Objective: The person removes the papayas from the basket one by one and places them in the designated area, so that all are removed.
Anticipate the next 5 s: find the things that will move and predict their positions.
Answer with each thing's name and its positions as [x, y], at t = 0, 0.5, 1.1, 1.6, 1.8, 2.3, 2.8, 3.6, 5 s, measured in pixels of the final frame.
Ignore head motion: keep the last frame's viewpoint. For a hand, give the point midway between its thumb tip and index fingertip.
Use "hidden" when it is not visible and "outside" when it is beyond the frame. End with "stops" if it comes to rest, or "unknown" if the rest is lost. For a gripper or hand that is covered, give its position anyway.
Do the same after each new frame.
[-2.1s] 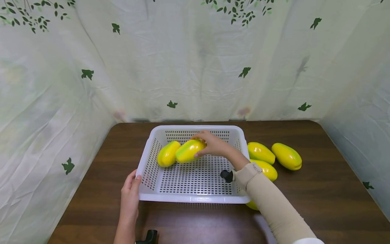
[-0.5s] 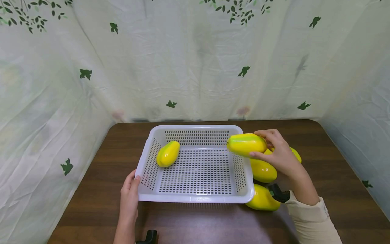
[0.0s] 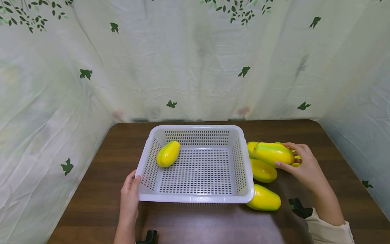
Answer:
yellow papaya: [274, 154] [293, 168] [292, 174] stops
right hand: [273, 153] [292, 167] [291, 172] [291, 169] [290, 162] [271, 146] [238, 134] [189, 139] [165, 153]

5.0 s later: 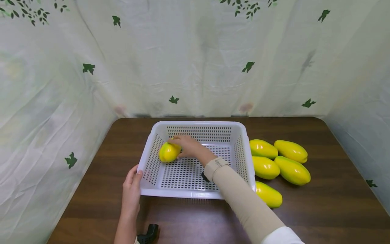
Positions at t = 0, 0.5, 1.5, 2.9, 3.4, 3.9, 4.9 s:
yellow papaya: [170, 151] [170, 154] [176, 150] [202, 138] [216, 139] [235, 143] [270, 163]
right hand: [167, 150] [169, 151] [171, 149] [198, 138] [212, 138] [234, 142] [269, 162]

